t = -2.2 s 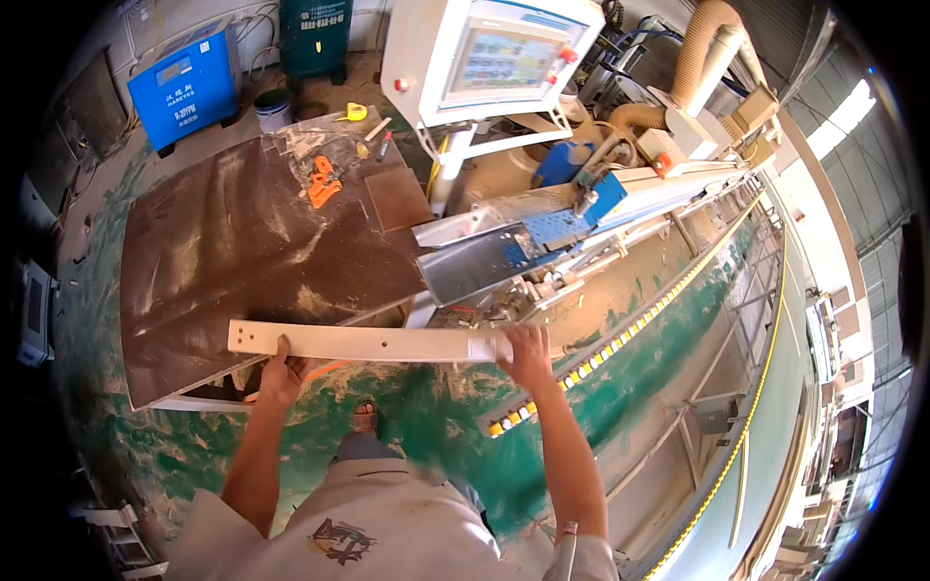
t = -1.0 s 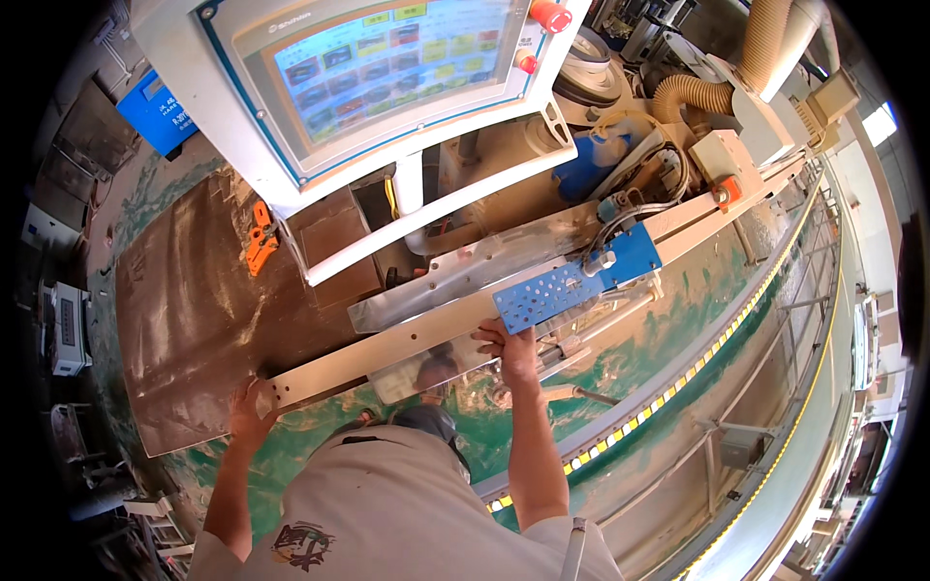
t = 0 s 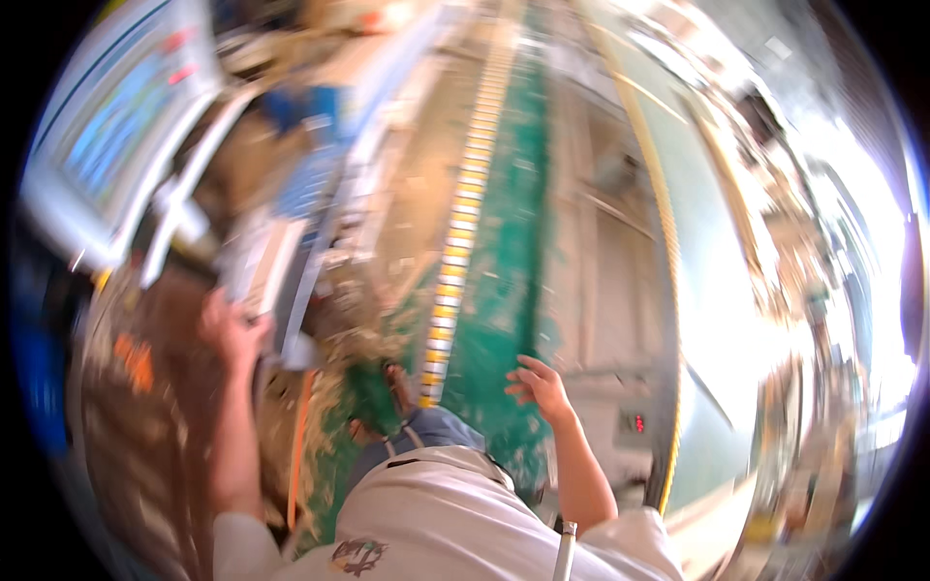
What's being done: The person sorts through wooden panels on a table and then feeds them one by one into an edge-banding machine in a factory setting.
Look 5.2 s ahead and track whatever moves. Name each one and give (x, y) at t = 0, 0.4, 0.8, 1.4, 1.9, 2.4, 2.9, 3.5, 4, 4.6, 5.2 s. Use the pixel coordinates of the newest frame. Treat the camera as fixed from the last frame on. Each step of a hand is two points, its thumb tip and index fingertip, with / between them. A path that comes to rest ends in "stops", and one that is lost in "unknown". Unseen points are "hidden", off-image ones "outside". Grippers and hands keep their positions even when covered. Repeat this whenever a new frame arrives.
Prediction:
narrow drilled wooden strip: (709, 288) (709, 288) (755, 419) (673, 324) (307, 445) (256, 386) (245, 356) (265, 285) (274, 272) (274, 244) hidden
left hand: (258, 319)/(239, 306) (284, 354)/(271, 347) (415, 491)/(408, 494) (486, 368)/(480, 373) (258, 529)/(260, 510) (248, 479)/(255, 469) (234, 515)/(218, 513) (243, 484)/(215, 468) (243, 419)/(210, 395) (253, 331)/(233, 320) (360, 442)/(359, 451)
right hand: (521, 371)/(519, 359) (671, 428)/(669, 425) (678, 439)/(688, 453) (646, 410)/(651, 386) (385, 387)/(353, 369) (277, 296)/(293, 264) (272, 295)/(294, 263) (308, 225)/(301, 227) (339, 211)/(337, 205) (512, 380)/(506, 371) (675, 387)/(678, 389)

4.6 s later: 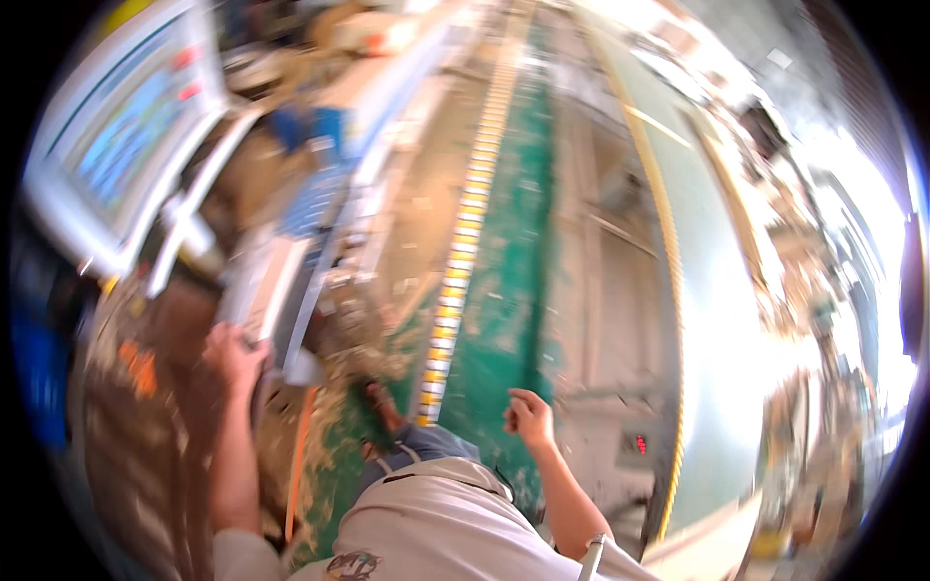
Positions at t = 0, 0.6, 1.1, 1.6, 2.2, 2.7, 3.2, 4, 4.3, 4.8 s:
narrow drilled wooden strip: (693, 182) (693, 182) (717, 402) (545, 319) (271, 463) (245, 404) (252, 370) (272, 299) (269, 277) (267, 279)
left hand: (262, 346)/(242, 334) (363, 459)/(362, 467) (459, 459)/(456, 458) (425, 373)/(425, 370) (263, 542)/(266, 526) (240, 486)/(250, 476) (242, 496)/(238, 499) (241, 453)/(212, 433) (242, 415)/(220, 404) (248, 346)/(236, 343)
right hand: (516, 400)/(510, 392) (679, 407)/(682, 409) (690, 407)/(701, 406) (624, 410)/(624, 391) (308, 350)/(275, 345) (282, 296)/(289, 272) (290, 288)/(299, 267) (348, 240)/(346, 230) (413, 355)/(408, 346) (579, 432)/(576, 424)

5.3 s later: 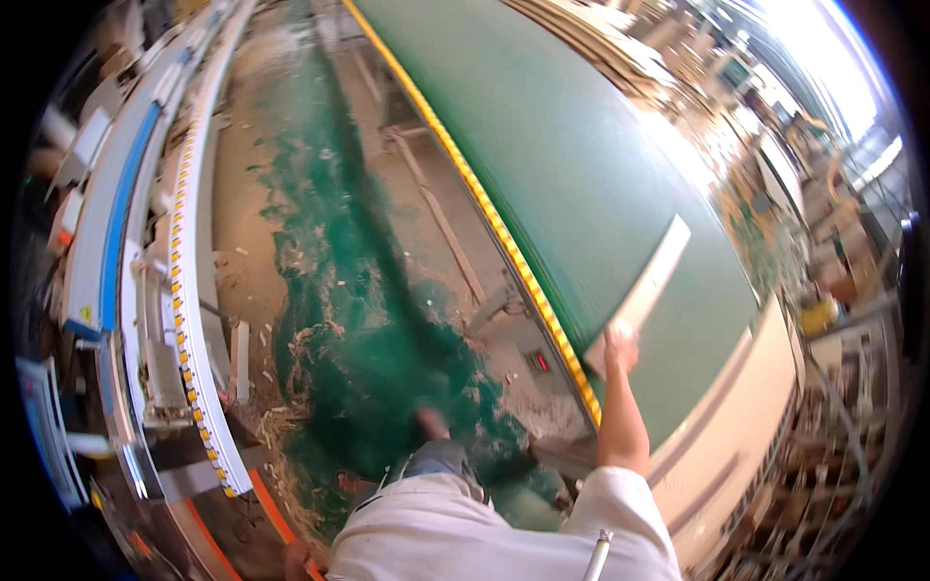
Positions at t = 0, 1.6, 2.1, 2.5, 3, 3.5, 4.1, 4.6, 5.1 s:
medium-width drilled wooden strip: (641, 296) (199, 514) (162, 513) (126, 475) (120, 449) (105, 447) (110, 421) (111, 422) hidden
left hand: (285, 528)/(284, 532) outside/(228, 572) (223, 576)/(228, 571) outside (218, 575)/(196, 570) (184, 534)/(173, 534) (155, 483)/(145, 483) (216, 543)/(188, 531) (290, 459)/(285, 457)
right hand: (618, 334)/(640, 335) (144, 424)/(127, 416) (148, 443)/(145, 410) (137, 404)/(136, 392) (131, 375)/(130, 371) (148, 381)/(150, 371) (254, 437)/(257, 423) (324, 460)/(326, 451) (432, 330)/(430, 319)

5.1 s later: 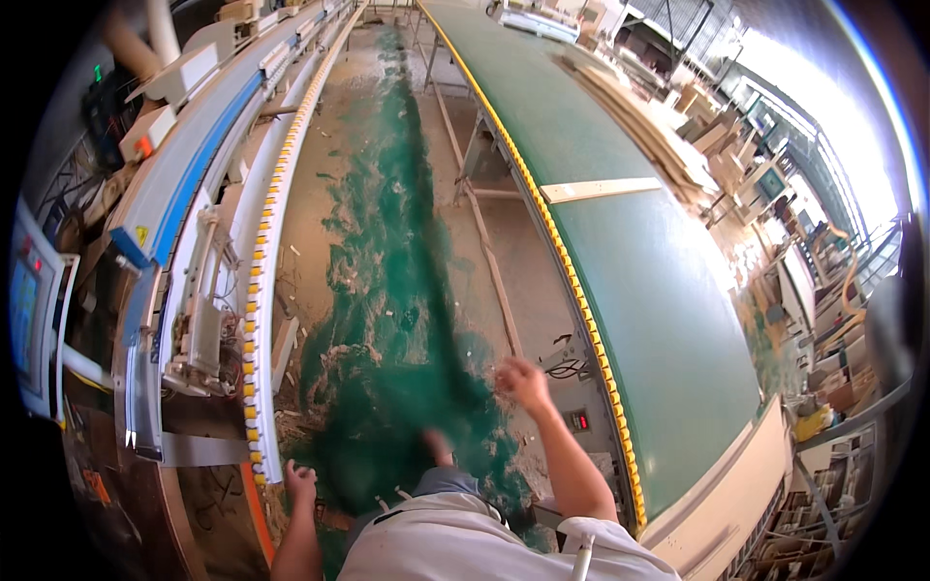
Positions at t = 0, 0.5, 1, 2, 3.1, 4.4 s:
long drilled wooden strip: (602, 189) (602, 189) (637, 249) (209, 532) (95, 484) (84, 434)
left hand: (308, 466)/(301, 463) (340, 435)/(330, 437) (348, 534)/(337, 540) (232, 507)/(230, 496) (178, 554)/(187, 550) (178, 558)/(188, 550)
right hand: (505, 371)/(502, 362) (585, 290)/(593, 283) (590, 272)/(608, 271) (395, 379)/(365, 360) (150, 391)/(158, 364) (192, 435)/(195, 431)

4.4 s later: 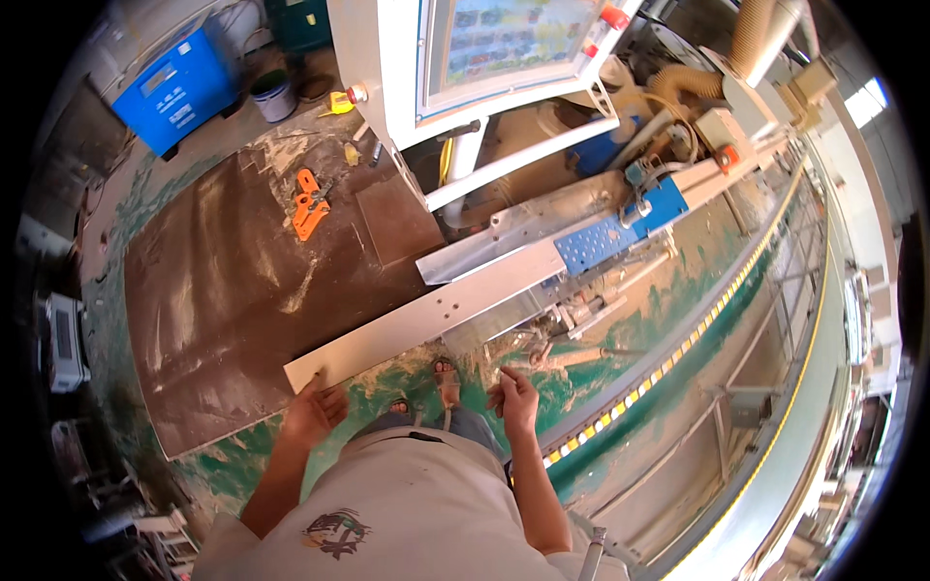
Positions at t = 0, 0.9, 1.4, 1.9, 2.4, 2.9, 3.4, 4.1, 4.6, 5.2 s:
long drilled wooden strip: (472, 295) (500, 288) (536, 269) hidden hidden hidden hidden hidden hidden hidden
wide grooved wooden panel: hidden outside outside outside outside outside (303, 387) (469, 309) (481, 301) (553, 268)
left hand: (315, 375)/(336, 385) (404, 284)/(425, 287) (467, 270)/(477, 266) (441, 535)/(439, 524) outside (313, 430)/(331, 429) (316, 380)/(336, 370) (335, 410)/(336, 409) (273, 446)/(251, 401) (337, 410)/(336, 371)
right hand: (506, 376)/(503, 367) (476, 564)/(484, 557) outside outside outside (475, 540)/(502, 527) (497, 348)/(536, 339) (529, 313)/(553, 302) (531, 312)/(558, 301) (596, 274)/(614, 267)

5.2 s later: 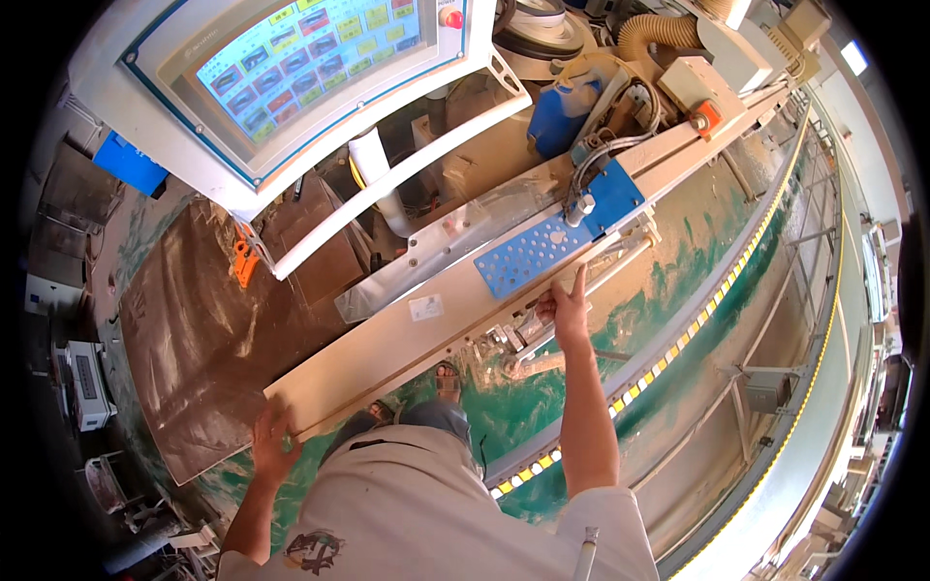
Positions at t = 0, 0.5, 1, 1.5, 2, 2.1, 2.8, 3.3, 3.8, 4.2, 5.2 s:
wide grooved wooden panel: (443, 320) (415, 328) (458, 348) (491, 361) hidden hidden hidden hidden hidden hidden hidden
wide grooved wooden panel: hidden hidden outside outside outside outside outside (209, 505) (261, 421) (326, 369) (453, 310)
left hand: (298, 443)/(289, 410) (349, 409)/(361, 386) (416, 322)/(432, 296) (425, 426)/(430, 417) (437, 532)/(441, 526) (442, 544)/(447, 537) outside (284, 454)/(292, 445) (345, 417)/(358, 412) (297, 438)/(298, 428) (325, 447)/(318, 412)
right hand: (556, 285)/(582, 271) (475, 439)/(481, 423) outside outside outside outside outside (475, 476)/(511, 465) (460, 371)/(507, 354) (480, 354)/(519, 335) (581, 292)/(602, 285)

